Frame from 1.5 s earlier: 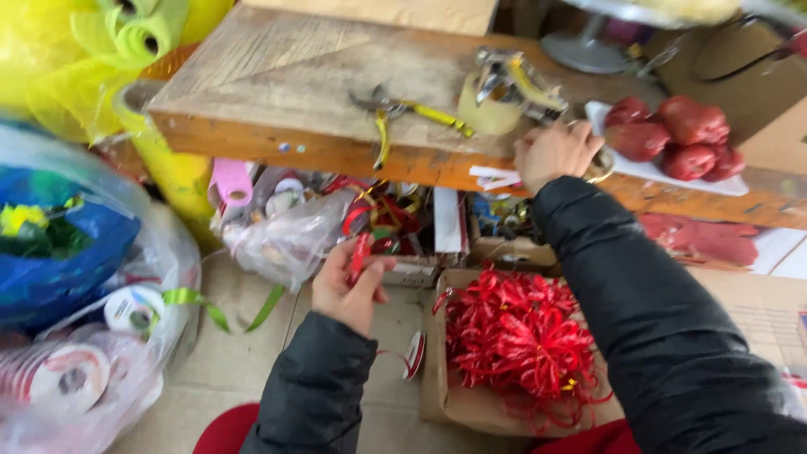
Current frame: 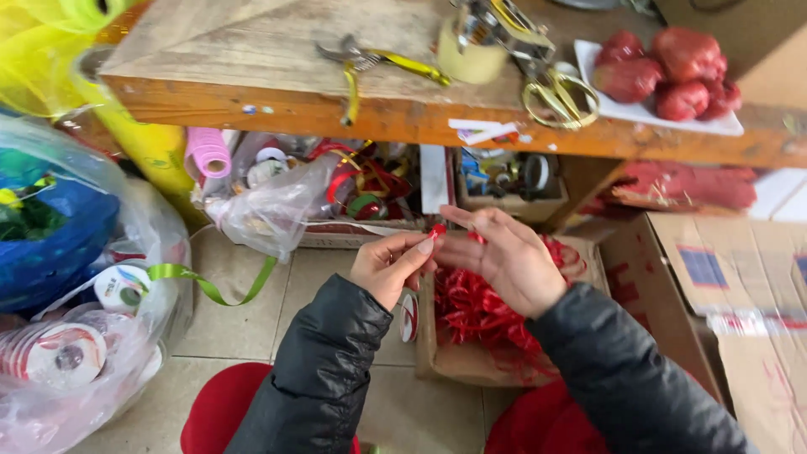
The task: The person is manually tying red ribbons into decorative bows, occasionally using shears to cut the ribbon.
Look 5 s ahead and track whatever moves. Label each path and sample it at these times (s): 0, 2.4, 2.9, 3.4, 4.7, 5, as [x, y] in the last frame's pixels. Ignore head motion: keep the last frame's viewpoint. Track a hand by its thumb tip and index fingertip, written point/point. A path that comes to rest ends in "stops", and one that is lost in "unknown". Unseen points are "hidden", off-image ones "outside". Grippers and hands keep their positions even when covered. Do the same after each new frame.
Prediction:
red ribbon bow: [436, 235] [546, 225] [554, 227] [491, 251] [433, 256] [431, 249]
left hand: [434, 247]/[437, 242] [685, 100]/[728, 85] [556, 215]/[563, 191] [492, 270]/[491, 256] [439, 256]/[435, 251] [432, 250]/[426, 244]
right hand: [479, 218]/[474, 233] [522, 202]/[515, 208] [579, 205]/[568, 208] [530, 213]/[526, 221] [528, 211]/[521, 217] [476, 246]/[469, 248]

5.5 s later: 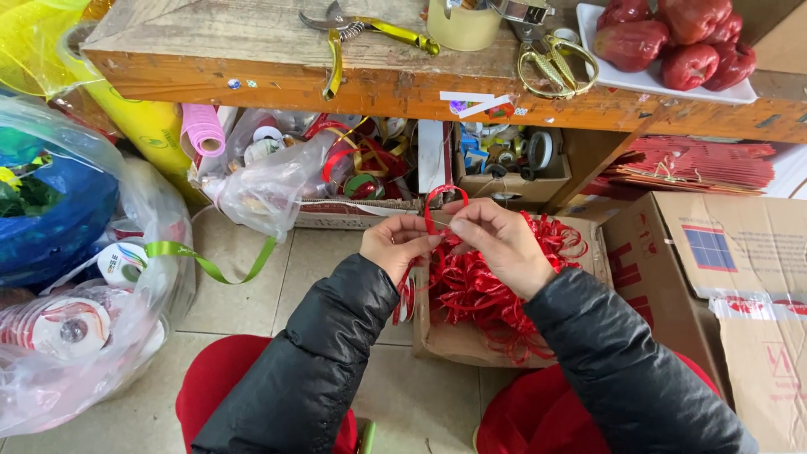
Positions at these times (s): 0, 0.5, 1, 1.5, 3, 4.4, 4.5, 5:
red ribbon bow: [439, 230] [423, 223] [424, 225] [437, 230] [477, 227] [452, 237] [451, 241] [537, 268]
left hand: [439, 238]/[427, 224] [427, 224]/[417, 215] [431, 226]/[423, 218] [435, 233]/[427, 226] [431, 236]/[442, 224] [440, 257]/[439, 218] [444, 256]/[442, 215] [460, 266]/[479, 304]
right hand: [455, 225]/[451, 227] [459, 226]/[455, 230] [455, 232]/[455, 234] [444, 235]/[444, 236] [480, 222]/[471, 219] [439, 239]/[440, 237] [442, 243]/[441, 241] [529, 282]/[525, 297]

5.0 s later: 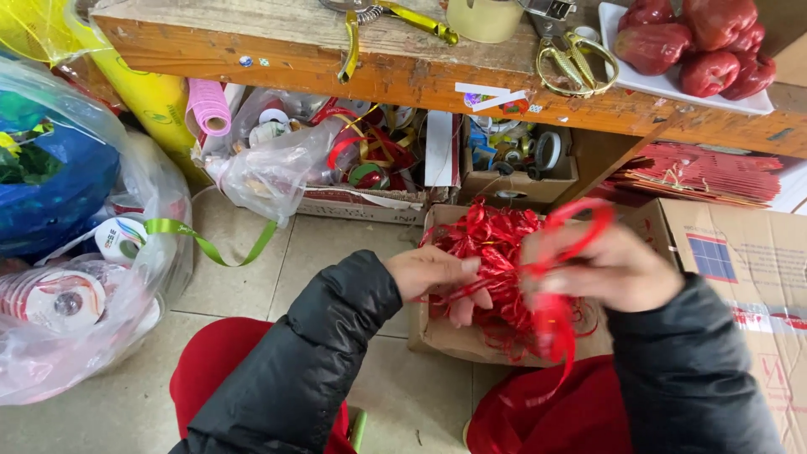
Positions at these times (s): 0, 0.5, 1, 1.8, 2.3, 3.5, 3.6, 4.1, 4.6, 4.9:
red ribbon bow: [555, 267] [624, 250] [507, 252] [489, 228] [481, 231] [468, 229] [470, 231] [569, 191] [491, 232] [479, 233]
left hand: [470, 262]/[486, 301] [411, 211]/[416, 167] [459, 254]/[466, 242] [433, 220]/[447, 201] [447, 234]/[453, 208] [452, 242]/[461, 214] [455, 243]/[463, 213] [442, 254]/[451, 216] [438, 228]/[448, 209] [447, 247]/[452, 211]
right hand: [545, 281]/[540, 296] [626, 270]/[624, 262] [535, 255]/[528, 244] [493, 234]/[489, 239] [486, 234]/[475, 232] [451, 237]/[454, 228] [447, 236]/[448, 230] [574, 174]/[570, 172] [488, 235]/[481, 225] [477, 235]/[469, 231]

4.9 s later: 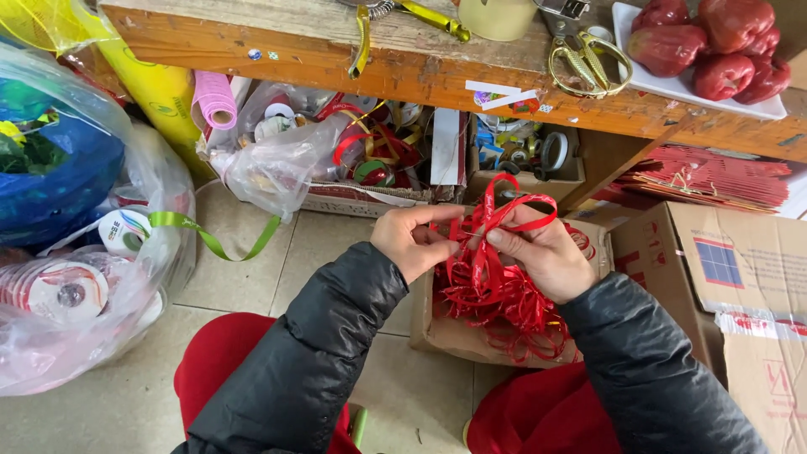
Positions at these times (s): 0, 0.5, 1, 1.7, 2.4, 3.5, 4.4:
red ribbon bow: [485, 231] [477, 226] [466, 234] [474, 239] [525, 276] [513, 211] [493, 231]
left hand: [453, 244]/[458, 208] [455, 246]/[459, 210] [458, 250]/[466, 217] [465, 250]/[463, 195] [482, 278]/[497, 274] [457, 227]/[463, 198] [458, 245]/[472, 202]
right hand: [484, 233]/[476, 229] [474, 235]/[472, 234] [460, 239]/[458, 229] [469, 234]/[470, 233] [569, 259]/[546, 245] [524, 205]/[525, 200] [497, 237]/[477, 221]

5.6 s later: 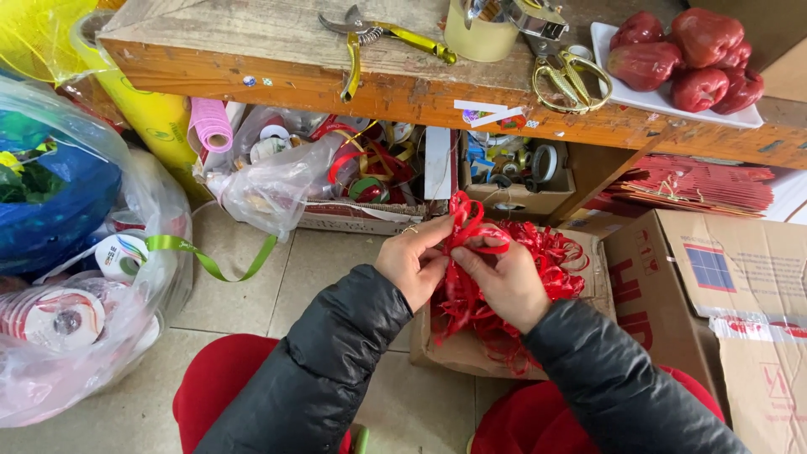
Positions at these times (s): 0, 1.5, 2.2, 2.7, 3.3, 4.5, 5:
red ribbon bow: [464, 235] [472, 245] [453, 242] [503, 230] [636, 197] [491, 252] [482, 247]
left hand: [445, 255]/[461, 214] [466, 257]/[457, 224] [447, 238]/[438, 230] [449, 238]/[463, 234] [458, 280]/[460, 270] [463, 261]/[467, 229] [454, 262]/[466, 229]
right hand: [451, 253]/[454, 247] [441, 257]/[445, 248] [439, 262]/[440, 265] [491, 228]/[498, 218] [622, 198]/[637, 196] [489, 263]/[486, 242] [469, 271]/[476, 249]

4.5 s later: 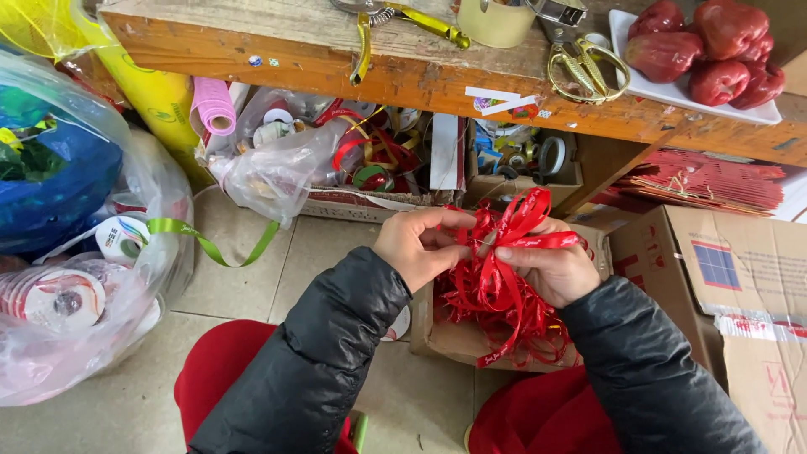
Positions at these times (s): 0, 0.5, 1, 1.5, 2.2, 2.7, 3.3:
red ribbon bow: [499, 242] [490, 237] [481, 249] [530, 290] [600, 271] [544, 229] [499, 239]
left hand: [471, 250]/[476, 217] [461, 251]/[474, 218] [468, 255]/[481, 212] [489, 275]/[497, 295] [481, 212]/[490, 183] [448, 213]/[468, 199] [464, 251]/[468, 215]
right hand: [496, 253]/[494, 231] [476, 261]/[484, 238] [460, 246]/[461, 229] [529, 317]/[517, 295] [612, 274]/[598, 274] [527, 249]/[535, 236] [492, 257]/[488, 228]

